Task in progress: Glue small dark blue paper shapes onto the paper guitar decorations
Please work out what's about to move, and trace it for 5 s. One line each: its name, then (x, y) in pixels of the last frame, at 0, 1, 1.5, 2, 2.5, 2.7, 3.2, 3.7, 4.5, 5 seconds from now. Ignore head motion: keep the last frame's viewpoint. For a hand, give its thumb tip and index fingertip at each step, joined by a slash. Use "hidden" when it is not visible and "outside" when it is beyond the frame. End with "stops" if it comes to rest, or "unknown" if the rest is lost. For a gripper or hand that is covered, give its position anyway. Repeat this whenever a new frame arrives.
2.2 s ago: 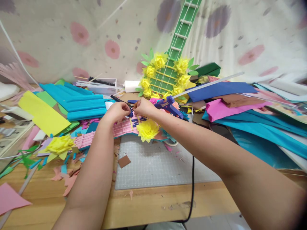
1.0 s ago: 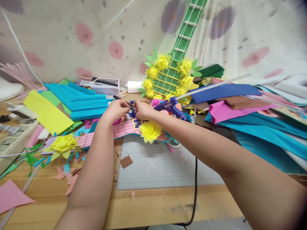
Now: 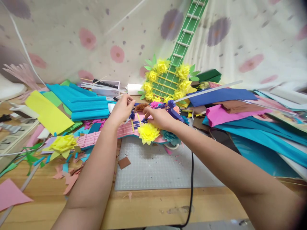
small dark blue paper shape: hidden (144, 118) (144, 118) (145, 117) (144, 117) (144, 117) (143, 116) (144, 116) (140, 112) (140, 111)
left hand: (134, 102)/(133, 102) (141, 119)/(143, 115) (142, 120)/(143, 113) (142, 119)/(145, 112) (142, 117)/(142, 109) (141, 117)/(141, 109) (141, 118)/(141, 109) (143, 121)/(143, 113) (142, 114)/(137, 107) (141, 112)/(136, 106)
right hand: (150, 120)/(143, 115) (148, 117)/(146, 109) (149, 118)/(145, 110) (147, 116)/(147, 109) (146, 118)/(145, 109) (148, 118)/(145, 111) (146, 117)/(145, 110) (146, 114)/(149, 108) (156, 116)/(158, 112) (168, 113)/(173, 110)

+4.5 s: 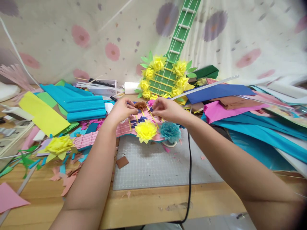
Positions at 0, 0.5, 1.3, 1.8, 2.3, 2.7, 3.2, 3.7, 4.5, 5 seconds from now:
dark blue hot glue gun: (169, 107) (169, 107) (167, 102) (161, 105) (161, 105) (161, 104) (166, 100) (172, 100) (164, 107) (166, 107)
small dark blue paper shape: (137, 111) (137, 110) (137, 111) (137, 112) (137, 113) (138, 113) (135, 104) (127, 98) (130, 105) (132, 105)
left hand: (139, 113)/(134, 106) (138, 111)/(133, 105) (137, 112)/(132, 106) (138, 114)/(132, 107) (137, 114)/(132, 106) (138, 115)/(133, 107) (134, 106)/(129, 100) (127, 98)/(120, 95) (132, 107)/(127, 101) (132, 110)/(134, 98)
right hand: (153, 114)/(155, 110) (165, 111)/(171, 108) (159, 107)/(165, 113) (155, 111)/(159, 113) (155, 111)/(159, 114) (155, 111)/(162, 115) (159, 105)/(163, 109) (164, 106)/(163, 103) (158, 112)/(163, 113) (151, 110)/(155, 107)

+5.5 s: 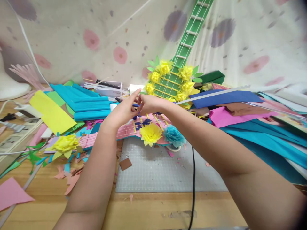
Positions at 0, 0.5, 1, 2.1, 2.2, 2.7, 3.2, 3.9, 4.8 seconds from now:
small dark blue paper shape: (136, 106) (139, 106) (137, 110) (136, 114) stops
left hand: (138, 114)/(142, 89) (138, 111)/(133, 95) (137, 116)/(136, 96) (134, 117)/(135, 116) (134, 118)/(135, 116) (134, 118)/(135, 116) (134, 118)/(135, 116) (133, 117)/(134, 116) (120, 101)/(119, 98)
right hand: (143, 115)/(138, 106) (141, 111)/(141, 103) (140, 116)/(139, 106) (139, 115)/(139, 112) (138, 115)/(139, 112) (139, 118)/(138, 117) (142, 117)/(139, 114) (142, 117)/(139, 111) (139, 112)/(138, 103)

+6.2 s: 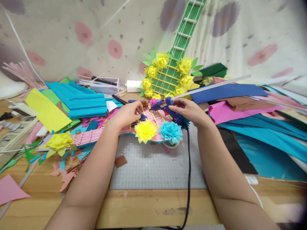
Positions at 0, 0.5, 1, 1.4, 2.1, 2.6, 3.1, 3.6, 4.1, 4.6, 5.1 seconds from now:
dark blue hot glue gun: (169, 107) (167, 104) (178, 94) (172, 104) (164, 110) (164, 109) (166, 107) (186, 95) (193, 89) (192, 90) (194, 89)
small dark blue paper shape: (141, 116) (141, 112) (142, 113) (141, 112) (141, 115) (141, 115) (142, 114) (119, 105) (121, 109) (124, 112) (128, 116)
left hand: (138, 116)/(142, 112) (138, 114)/(139, 107) (141, 113)/(142, 103) (139, 114)/(138, 104) (139, 117)/(138, 106) (140, 117)/(137, 106) (142, 116)/(138, 105) (119, 106)/(113, 97) (122, 112)/(116, 104) (123, 115)/(118, 105) (129, 120)/(124, 112)
right hand: (168, 107)/(169, 105) (163, 109)/(165, 110) (169, 98)/(168, 101) (164, 111)/(163, 108) (157, 116)/(157, 113) (157, 115)/(157, 112) (158, 113)/(159, 111) (174, 97)/(180, 107) (183, 89)/(183, 99) stops

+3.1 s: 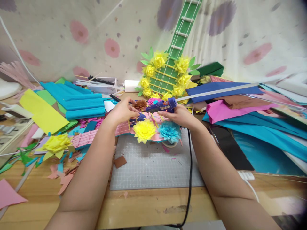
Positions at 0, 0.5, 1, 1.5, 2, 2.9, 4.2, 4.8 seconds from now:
dark blue hot glue gun: (165, 107) (184, 94) (192, 87) (191, 88) (195, 86) (193, 87) stops
small dark blue paper shape: (141, 114) (118, 105) (119, 109) (122, 112) (126, 116) (129, 114) stops
left hand: (141, 116)/(136, 105) (118, 106)/(111, 97) (120, 112)/(114, 104) (122, 115)/(116, 105) (127, 120)/(122, 112) (126, 116)/(125, 108) (128, 117)/(127, 109) (129, 116)/(130, 104)
right hand: (157, 113)/(157, 111) (172, 96)/(179, 106) (181, 88)/(181, 99) (180, 90)/(180, 100) (181, 90)/(181, 98) (180, 91)/(180, 99) stops

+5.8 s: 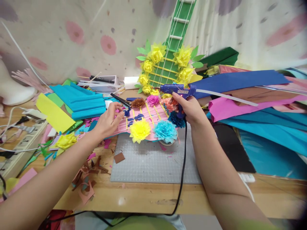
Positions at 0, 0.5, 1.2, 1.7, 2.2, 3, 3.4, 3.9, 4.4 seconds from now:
dark blue hot glue gun: (181, 91) (180, 92) (173, 97) (168, 100) (165, 100) (166, 97) (168, 96) (167, 98) (169, 94)
small dark blue paper shape: hidden hidden hidden hidden hidden (139, 116) (140, 115) (136, 112) (147, 101)
left hand: (123, 111)/(121, 107) (129, 117)/(128, 108) (124, 104)/(122, 100) (134, 119)/(137, 112) (134, 117)/(132, 109) (134, 109)/(133, 105) (136, 115)/(143, 110) (135, 114)/(131, 105) (147, 103)/(141, 100)
right hand: (171, 93)/(175, 100) (170, 93)/(173, 99) (163, 100)/(167, 104) (158, 104)/(162, 104) (156, 106)/(159, 105) (155, 105)/(161, 105) (157, 104)/(161, 103) (156, 105)/(161, 108) (154, 104)/(158, 97)

